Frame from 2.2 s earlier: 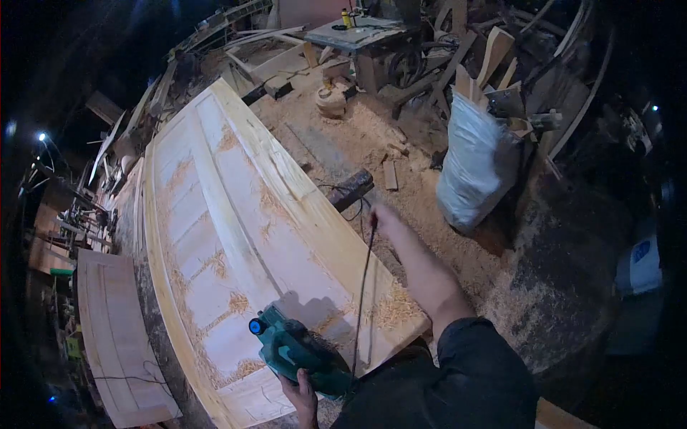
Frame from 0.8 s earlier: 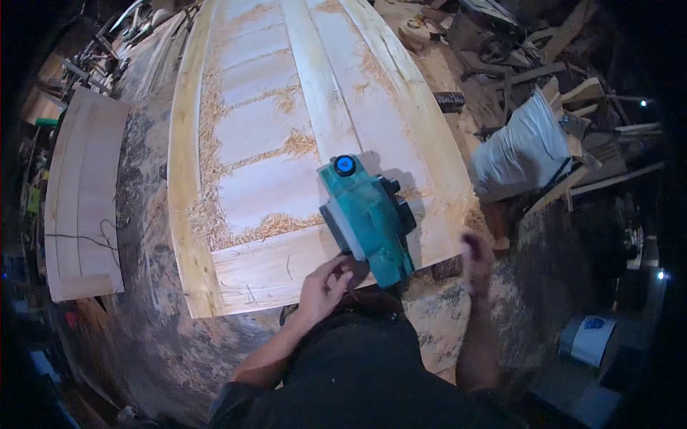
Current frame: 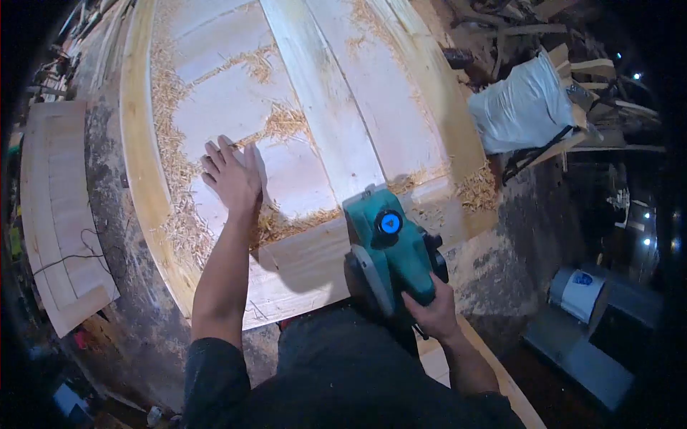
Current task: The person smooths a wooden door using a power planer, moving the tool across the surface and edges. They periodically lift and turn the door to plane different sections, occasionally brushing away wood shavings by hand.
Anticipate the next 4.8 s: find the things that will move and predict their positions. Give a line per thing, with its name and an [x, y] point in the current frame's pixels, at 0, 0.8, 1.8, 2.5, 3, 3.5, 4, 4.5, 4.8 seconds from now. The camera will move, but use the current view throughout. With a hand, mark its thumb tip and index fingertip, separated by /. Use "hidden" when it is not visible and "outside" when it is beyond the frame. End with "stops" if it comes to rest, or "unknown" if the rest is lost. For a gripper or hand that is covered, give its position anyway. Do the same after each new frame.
teal electric power planer: [391, 255] [343, 150] [357, 137] [326, 55] [347, 99] [368, 154] outside [350, 155] [363, 202]
right hand: [403, 294]/[411, 278] [361, 169]/[371, 146] [377, 158]/[390, 132] [335, 42]/[338, 38] [363, 104]/[371, 89] [392, 199]/[402, 173] outside [375, 193]/[384, 164] [386, 260]/[396, 230]

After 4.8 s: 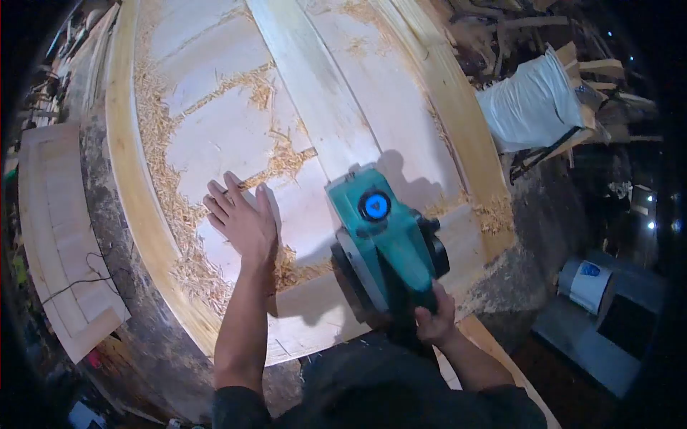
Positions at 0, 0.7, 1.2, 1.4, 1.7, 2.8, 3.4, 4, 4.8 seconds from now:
teal electric power planer: [386, 247] [261, 14] [298, 38] [387, 192] [403, 237] [317, 53] [448, 315] [449, 263] [465, 276]
left hand: [261, 189]/[226, 175] [227, 136]/[195, 131] [231, 135]/[199, 128] [232, 137]/[200, 129] [231, 137]/[200, 128] [233, 134]/[201, 126] [376, 280]/[370, 248] [228, 349]/[216, 353] [257, 325]/[231, 329]
right hand: [412, 307]/[421, 275] outside [295, 14]/[307, 12] [412, 253]/[426, 215] [427, 299]/[441, 266] [313, 16]/[327, 12] [469, 355]/[473, 334] [493, 279]/[485, 260] [498, 307]/[486, 283]

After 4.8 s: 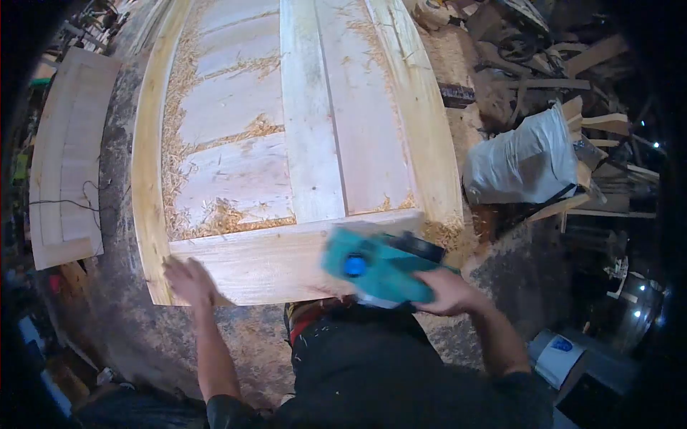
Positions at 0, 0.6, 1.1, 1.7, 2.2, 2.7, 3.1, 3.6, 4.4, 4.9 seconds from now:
teal electric power planer: [383, 266] [346, 268] [316, 150] [299, 16] [298, 43] [306, 202] [268, 42] outside [392, 380] [482, 355]
left hand: [194, 261]/[173, 256] [346, 241]/[336, 218] [303, 102]/[301, 90] [222, 76]/[205, 69] [225, 76]/[206, 68] [224, 76]/[206, 69] [223, 75]/[205, 68] [224, 75]/[206, 66] [336, 235]/[327, 195] [336, 265]/[307, 240]
right hand: [413, 310]/[406, 282] [344, 307]/[357, 291] [314, 176]/[328, 163] [299, 1]/[301, 4] [302, 3]/[302, 22] [306, 245]/[318, 242] [277, 17]/[279, 38] outside [407, 399]/[416, 390] [513, 354]/[510, 349]

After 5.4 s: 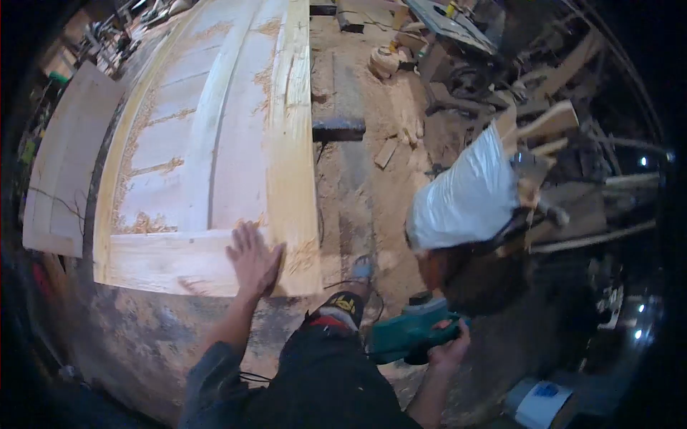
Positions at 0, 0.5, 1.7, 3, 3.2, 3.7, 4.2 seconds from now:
teal electric power planer: [416, 330] [467, 192] outside [237, 23] [228, 37] [238, 8] outside
left hand: [281, 247]/[248, 225] [263, 229]/[231, 225] [279, 52]/[265, 64] [266, 60]/[264, 66] [267, 61]/[264, 68] [270, 71]/[267, 77] [268, 70]/[268, 79]
right hand: [462, 318]/[454, 320] [488, 163]/[486, 170] outside [242, 15]/[236, 21] [228, 34]/[222, 44] outside/[239, 5] outside

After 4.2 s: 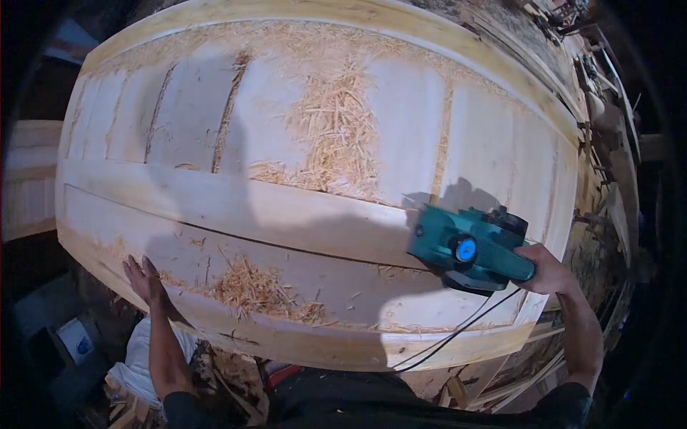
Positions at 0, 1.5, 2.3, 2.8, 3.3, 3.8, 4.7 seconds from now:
teal electric power planer: [470, 249] [421, 252] [210, 202] [294, 248] [175, 234] [81, 194] [301, 214]
left hand: [144, 258]/[129, 256] [144, 257]/[129, 253] [145, 258]/[129, 255] [146, 259]/[128, 256] [127, 253]/[112, 257] [114, 244]/[103, 248] [118, 243]/[105, 254]
right hand: [515, 282]/[512, 269] [476, 290]/[461, 262] [225, 225]/[224, 200] [339, 286]/[345, 258] [179, 253]/[208, 234] [54, 196]/[74, 186] [355, 257]/[348, 233]

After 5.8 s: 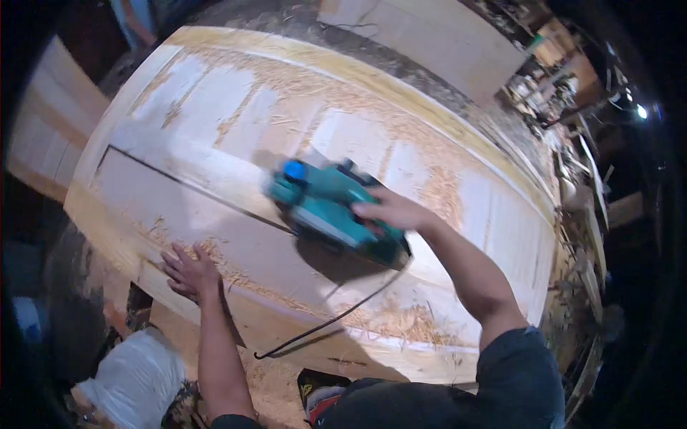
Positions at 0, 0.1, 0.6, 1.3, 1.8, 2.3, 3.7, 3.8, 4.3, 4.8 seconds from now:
teal electric power planer: [333, 209] [402, 252] outside [492, 427] [522, 405] [539, 356] [484, 290] stops
left hand: [196, 247]/[170, 245] [196, 245]/[171, 245] [312, 287]/[287, 262] [478, 358]/[478, 340] [491, 340]/[490, 334] [488, 364]/[488, 360] [522, 343]/[533, 340] [522, 343]/[533, 340] [539, 309]/[536, 306] [527, 350]/[522, 351]
right hand: [353, 213]/[349, 215] [426, 267]/[423, 264] outside [505, 424]/[504, 425] [531, 403]/[530, 403] [547, 348]/[547, 349] [487, 277]/[486, 279] [487, 277]/[487, 279] [489, 280]/[487, 283] [490, 285]/[489, 287]

